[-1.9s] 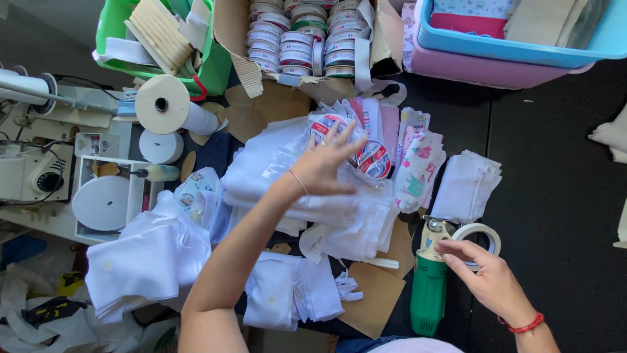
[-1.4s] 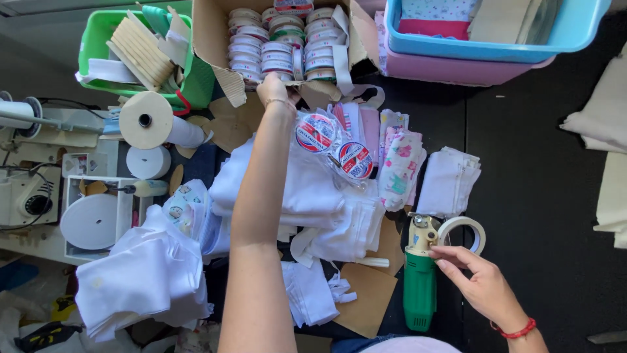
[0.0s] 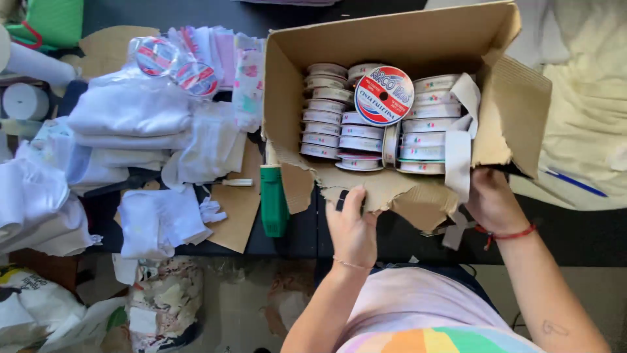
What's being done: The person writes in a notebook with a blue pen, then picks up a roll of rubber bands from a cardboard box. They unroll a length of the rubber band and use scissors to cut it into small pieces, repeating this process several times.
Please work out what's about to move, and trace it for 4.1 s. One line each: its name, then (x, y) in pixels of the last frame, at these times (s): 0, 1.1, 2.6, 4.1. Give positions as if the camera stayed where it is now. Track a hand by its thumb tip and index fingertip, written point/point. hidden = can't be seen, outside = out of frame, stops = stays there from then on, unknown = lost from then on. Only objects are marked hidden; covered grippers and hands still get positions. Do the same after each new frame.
cardboard box of ribbon rolls: (392, 113) (408, 113) stops
blue pen with white cap: (575, 182) (575, 182) (575, 182) outside
left hand: (371, 199)/(352, 190) (344, 172)/(347, 182) (356, 128)/(365, 131) (372, 136)/(364, 130)
right hand: (477, 167)/(467, 133) (371, 117)/(371, 117) (391, 216)/(389, 212) outside

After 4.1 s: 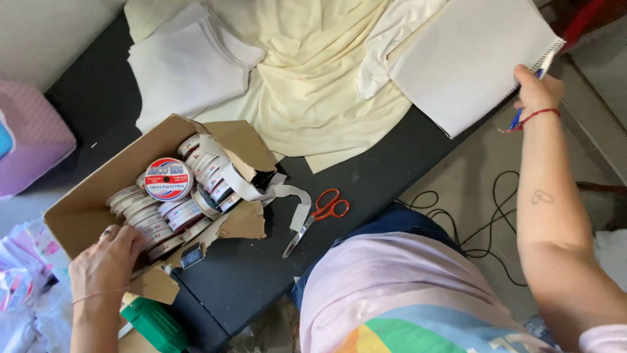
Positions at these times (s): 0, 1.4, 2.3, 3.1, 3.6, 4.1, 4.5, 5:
white spiral notebook: (472, 59) (361, 114) (355, 119) stops
blue pen with white cap: (534, 86) (323, 85) (337, 103) stops
left hand: (141, 242)/(130, 244) (154, 246)/(155, 246) (305, 156)/(310, 143) stops
right hand: (517, 68)/(523, 75) (291, 111)/(305, 103) (292, 118)/(310, 125) (290, 120)/(306, 128) (292, 116)/(309, 127) (294, 114)/(310, 127) stops

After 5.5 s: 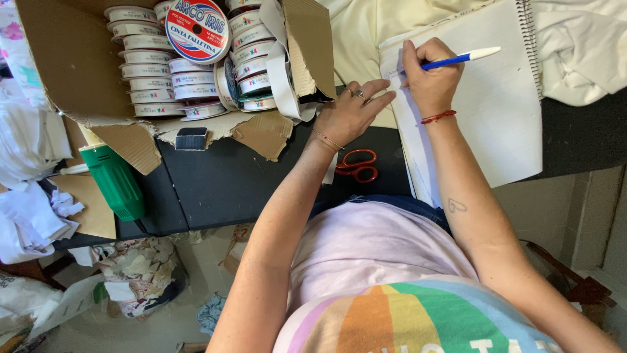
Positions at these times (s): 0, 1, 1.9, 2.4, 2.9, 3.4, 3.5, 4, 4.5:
blue pen with white cap: (451, 61) (445, 70) (450, 69) (452, 69) (455, 68) (471, 63) (499, 55) (480, 52) (477, 51)
right hand: (409, 40)/(416, 70) (398, 48)/(405, 76) (407, 44)/(411, 75) (412, 41)/(417, 73) (416, 39)/(424, 70) (428, 34)/(430, 68) (452, 22)/(452, 57) (431, 30)/(438, 62) (430, 29)/(435, 61)

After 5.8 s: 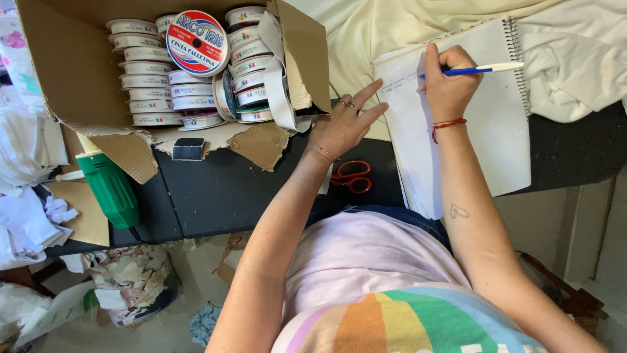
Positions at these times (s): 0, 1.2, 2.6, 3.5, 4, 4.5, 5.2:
blue pen with white cap: (471, 71) (478, 72) (484, 69) (489, 68) (437, 91) (430, 89) (430, 91)
right hand: (432, 43)/(436, 76) (443, 39)/(444, 72) (456, 36)/(452, 67) (460, 34)/(455, 68) (386, 67)/(398, 93) (380, 70)/(393, 95) (383, 70)/(393, 94)

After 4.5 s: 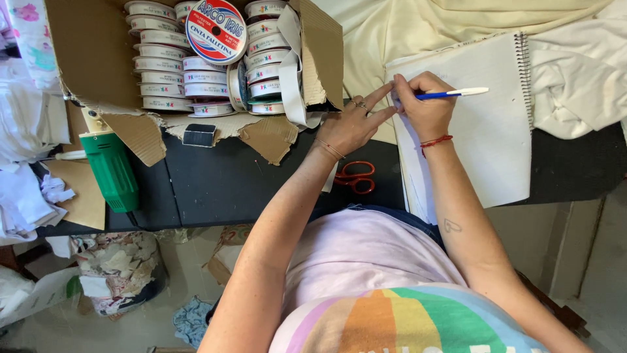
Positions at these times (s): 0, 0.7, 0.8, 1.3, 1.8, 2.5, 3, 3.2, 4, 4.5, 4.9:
right hand: (394, 72)/(405, 98) (397, 73)/(405, 96) (399, 73)/(406, 98) (403, 71)/(409, 97) (408, 70)/(413, 97) (416, 68)/(417, 94) (395, 77)/(404, 103) (397, 77)/(406, 103) (403, 75)/(410, 102) (407, 73)/(412, 101) (411, 72)/(414, 100)

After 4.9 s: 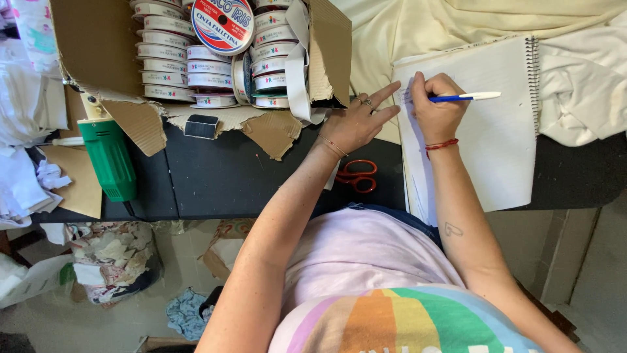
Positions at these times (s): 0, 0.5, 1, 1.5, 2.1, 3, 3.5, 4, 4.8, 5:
blue pen with white cap: (455, 98) (464, 94) (474, 91) (476, 91) (480, 89) (484, 88) (485, 88) (489, 77) (378, 134) (369, 133)
left hand: (380, 118)/(400, 107) (379, 117)/(399, 108) (381, 116)/(399, 107) (381, 117)/(400, 109) (380, 116)/(399, 107) (381, 117)/(400, 107) (377, 115)/(394, 107) (378, 120)/(394, 109) (233, 133)/(227, 137) (155, 56)/(169, 32)
right hand: (420, 71)/(421, 100) (428, 69)/(429, 96) (428, 65)/(431, 89) (431, 64)/(434, 88) (435, 63)/(438, 86) (442, 60)/(441, 87) (447, 57)/(449, 88) (448, 54)/(449, 88) (372, 156)/(378, 125) (370, 158)/(371, 125)

